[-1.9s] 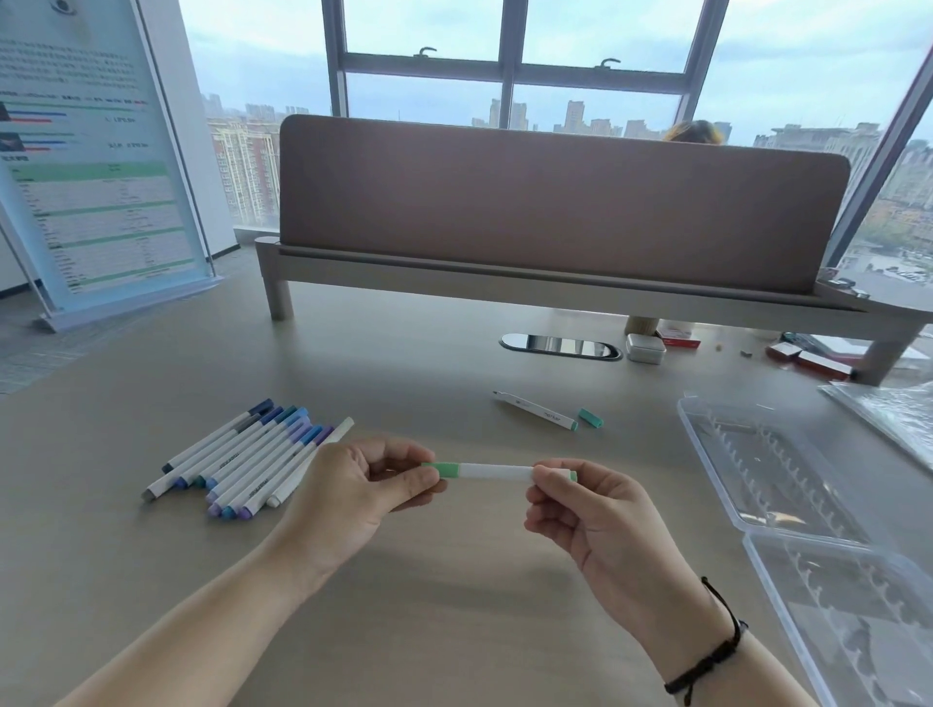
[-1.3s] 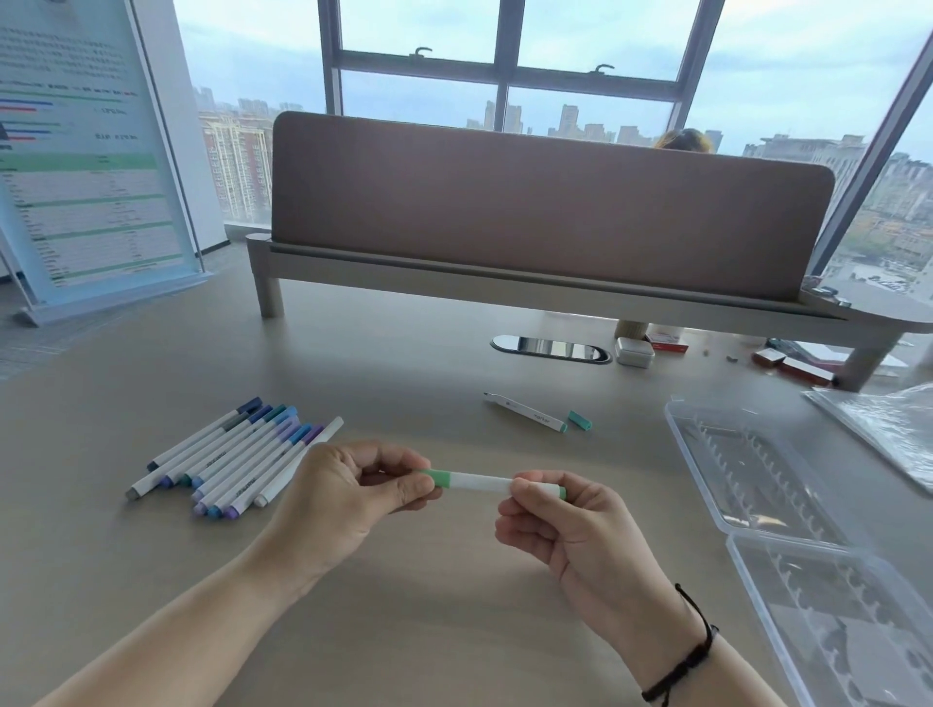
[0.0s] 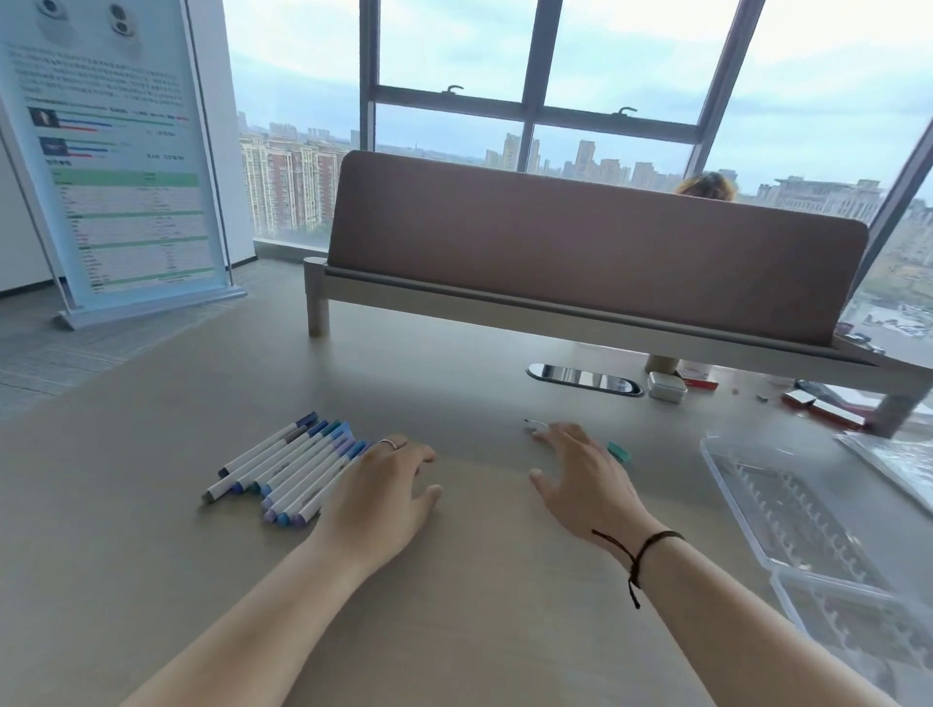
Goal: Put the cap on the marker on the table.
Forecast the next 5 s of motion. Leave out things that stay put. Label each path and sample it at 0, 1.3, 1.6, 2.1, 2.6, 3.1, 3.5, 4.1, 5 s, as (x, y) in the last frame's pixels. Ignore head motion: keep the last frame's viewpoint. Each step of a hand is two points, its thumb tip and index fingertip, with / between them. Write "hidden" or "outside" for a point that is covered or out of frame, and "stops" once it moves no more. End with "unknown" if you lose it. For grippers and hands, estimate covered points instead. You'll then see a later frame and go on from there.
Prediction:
white marker with teal end: (538, 427) (646, 476) (649, 475) (605, 481) (612, 496) (605, 492) (593, 500) (585, 505) hidden
teal marker cap: (618, 452) (618, 452) (577, 459) (493, 474) (495, 477) (512, 487) (524, 498) (521, 499) (420, 463)
left hand: (442, 480)/(436, 448) (596, 464)/(604, 428) (614, 455)/(609, 469) (497, 487)/(501, 478) (506, 490)/(511, 472) (525, 497)/(527, 489) (540, 508)/(543, 503) (537, 506)/(542, 505) (430, 461)/(411, 455)
right hand: (533, 469)/(535, 436) (643, 489)/(643, 479) (647, 487)/(651, 476) (607, 488)/(610, 488) (597, 500)/(601, 487) (604, 495)/(592, 488) (595, 503)/(580, 498) (588, 505)/(577, 504) (542, 530)/(541, 552)

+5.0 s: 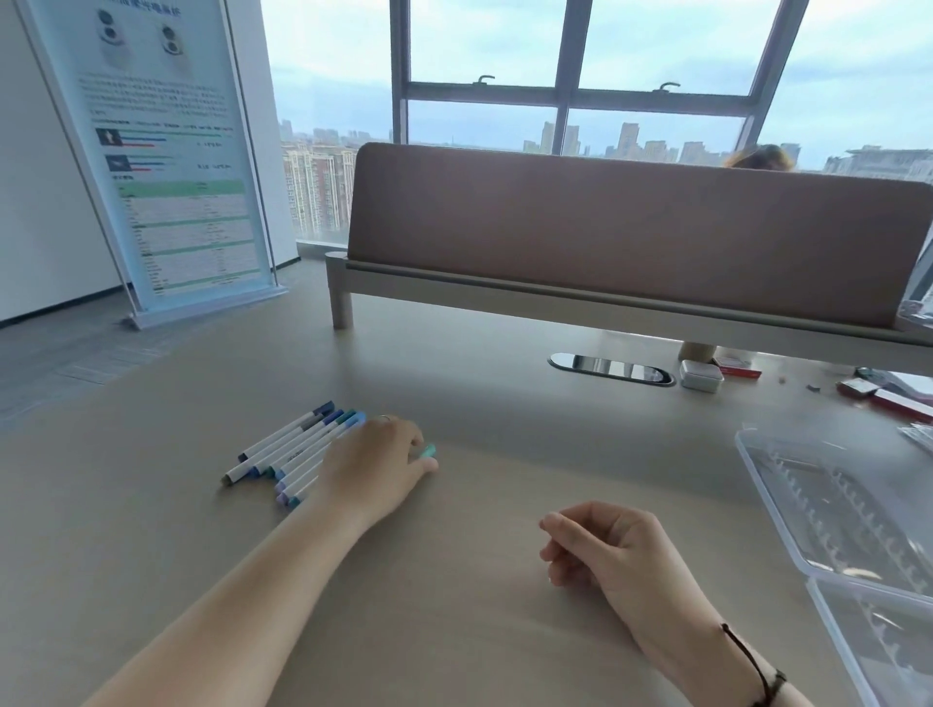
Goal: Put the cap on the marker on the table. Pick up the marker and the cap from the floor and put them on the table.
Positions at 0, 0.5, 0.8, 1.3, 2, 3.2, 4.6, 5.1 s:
left hand: (437, 449)/(419, 444) (484, 487)/(473, 484) (355, 618)/(350, 623) outside unknown
right hand: (544, 521)/(543, 543) (527, 540)/(529, 557) (502, 575)/(509, 595) outside unknown

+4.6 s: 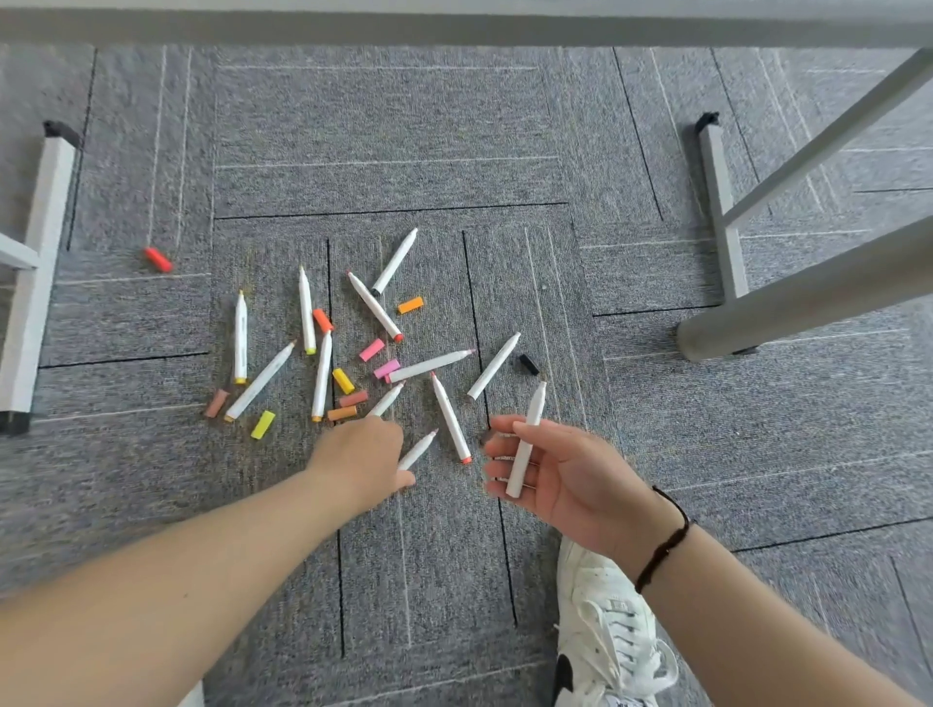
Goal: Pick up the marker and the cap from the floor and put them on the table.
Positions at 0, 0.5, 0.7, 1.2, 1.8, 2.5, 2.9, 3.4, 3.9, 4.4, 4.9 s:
white marker with light brown end: (526, 439) (489, 433) (453, 393) (448, 401) (511, 430) (533, 424) (537, 421) (543, 417) (548, 413) (568, 414) (583, 381)
white marker with pink end: (415, 452) (347, 407) (322, 414) (348, 406) (362, 408) (384, 412) (326, 430) (320, 409) (456, 359) (457, 348) (432, 337)
white marker with red-orange end: (450, 418) (450, 418) (450, 418) (438, 419) (498, 415) (528, 412) (516, 335) (496, 367) (556, 419) (575, 417) (593, 383)
white marker with salmon end: (383, 404) (383, 404) (383, 404) (383, 404) (385, 403) (399, 400) (346, 429) (336, 405) (366, 386) (401, 364) (442, 338)
white marker with dark brown end: (494, 366) (494, 366) (494, 366) (494, 366) (494, 366) (494, 366) (487, 375) (478, 358) (539, 395) (560, 395) (571, 356)
white marker with bright pink end: (430, 366) (430, 366) (430, 366) (430, 366) (430, 366) (430, 366) (430, 366) (430, 366) (451, 363) (448, 358) (458, 324)
left hand: (419, 468)/(384, 457) (353, 413)/(381, 409) (357, 418)/(370, 412) (357, 421)/(339, 430) (371, 421)/(359, 410) (405, 408)/(434, 386) (354, 431)/(370, 432) (338, 410)/(346, 407) (424, 354)/(423, 375) (429, 360)/(431, 367) (475, 329)/(497, 334)
right hand: (513, 430)/(487, 431) (468, 432)/(455, 439) (460, 410)/(465, 424) (429, 429)/(436, 440) (491, 421)/(462, 417) (492, 395)/(503, 416) (489, 349)/(498, 367) (469, 364)/(463, 370) (519, 393)/(511, 388) (541, 389)/(530, 390) (564, 355)/(526, 358)

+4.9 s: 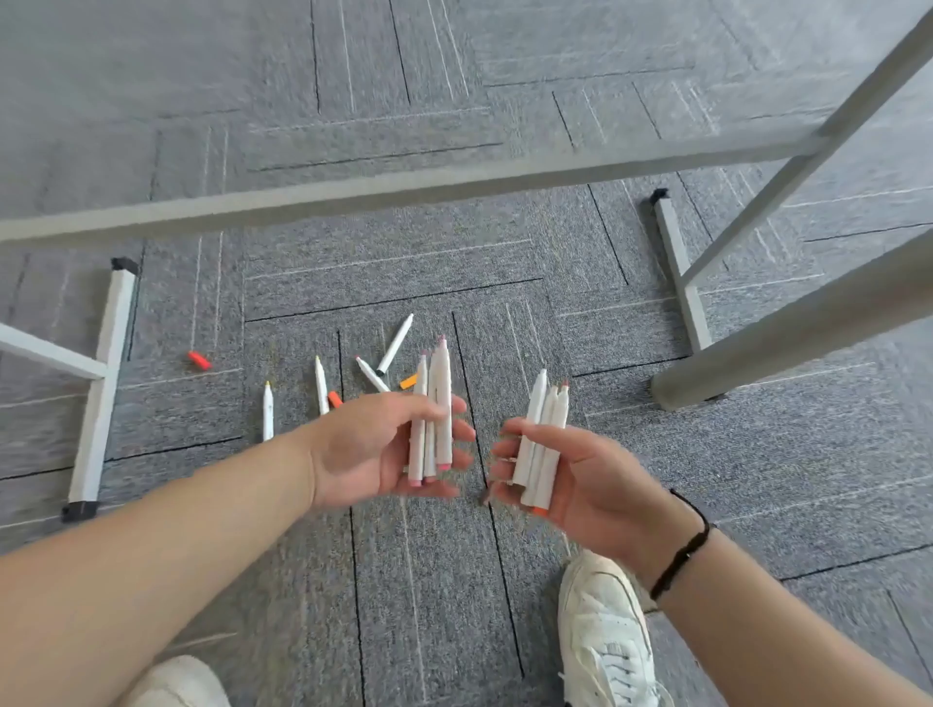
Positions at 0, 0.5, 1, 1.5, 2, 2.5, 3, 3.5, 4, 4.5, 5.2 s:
white marker with bright pink end: (443, 404) outside hidden hidden hidden hidden hidden hidden hidden hidden hidden
white marker with red end: (373, 378) (373, 378) (373, 378) (373, 378) (373, 378) (373, 378) (373, 378) (373, 378) (373, 378) (391, 398) (385, 432)
white marker with orange end: (338, 444) (338, 444) (338, 444) (338, 444) (338, 444) (338, 444) (338, 444) (338, 444) (338, 444) (337, 442) (253, 445)

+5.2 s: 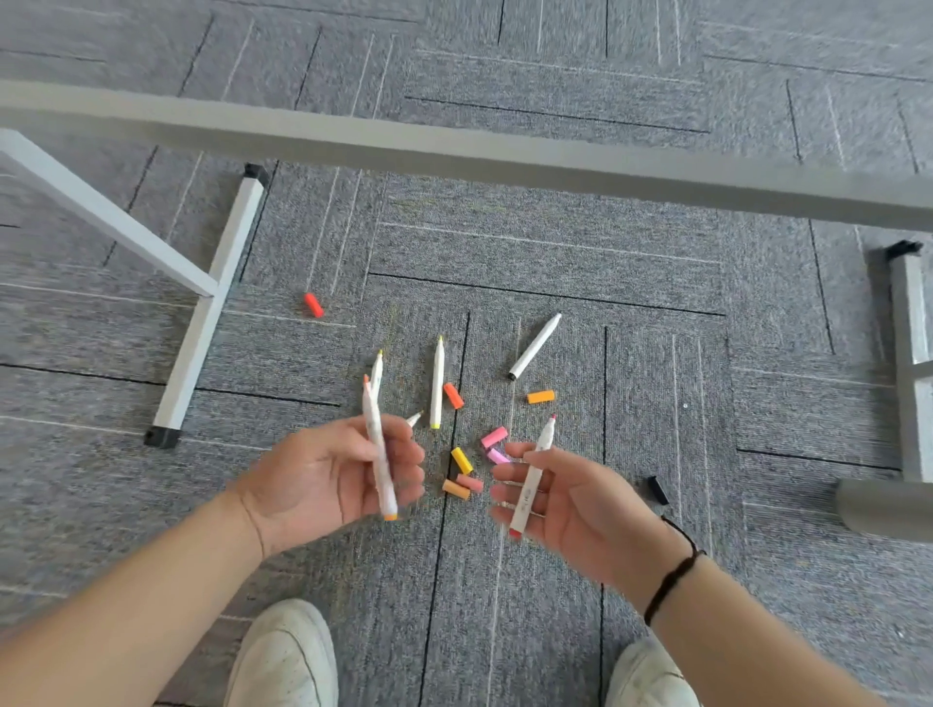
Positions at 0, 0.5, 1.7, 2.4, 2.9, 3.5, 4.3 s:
white marker with red end: (532, 477) (464, 373) (507, 466) (517, 480) (575, 361) (557, 353) (533, 441)
white marker with orange end: (379, 449) (294, 450) (366, 377) (361, 405) (328, 433) (291, 445) (387, 419)
white marker with lime end: (437, 382) (437, 382) (499, 437) (511, 449) (565, 356) (545, 339) (525, 423)
white marker with yellow end: (375, 380) (375, 380) (376, 383) (373, 397) (343, 427) (306, 443) (395, 416)
white marker with black end: (534, 347) (534, 347) (534, 347) (534, 347) (534, 347) (521, 352) (512, 418)
left hand: (390, 459)/(417, 437) (320, 433)/(345, 429) (392, 397)/(361, 393) (375, 395)/(399, 383) (357, 429)/(381, 414) (327, 425)/(329, 429) (396, 440)/(374, 441)
right hand: (518, 463)/(500, 457) (444, 388)/(457, 406) (483, 452)/(467, 452) (491, 450)/(475, 454) (549, 354)/(551, 363) (513, 344)/(521, 358) (510, 404)/(486, 400)

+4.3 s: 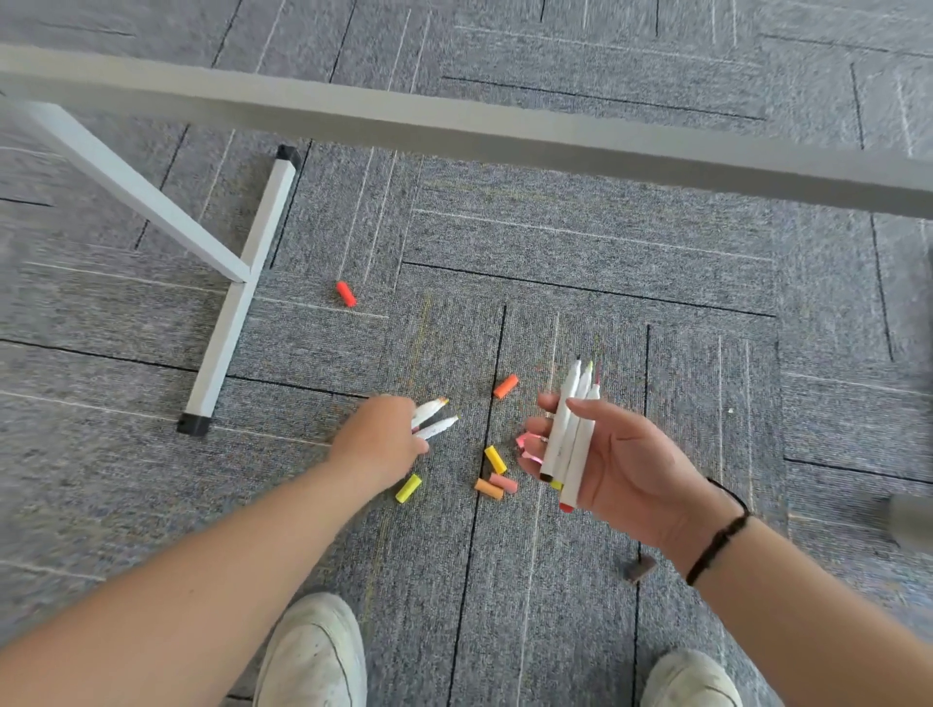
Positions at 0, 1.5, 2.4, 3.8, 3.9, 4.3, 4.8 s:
black marker cap: (698, 498) (698, 498) (698, 498) (698, 498) (698, 498) (698, 498) (657, 496)

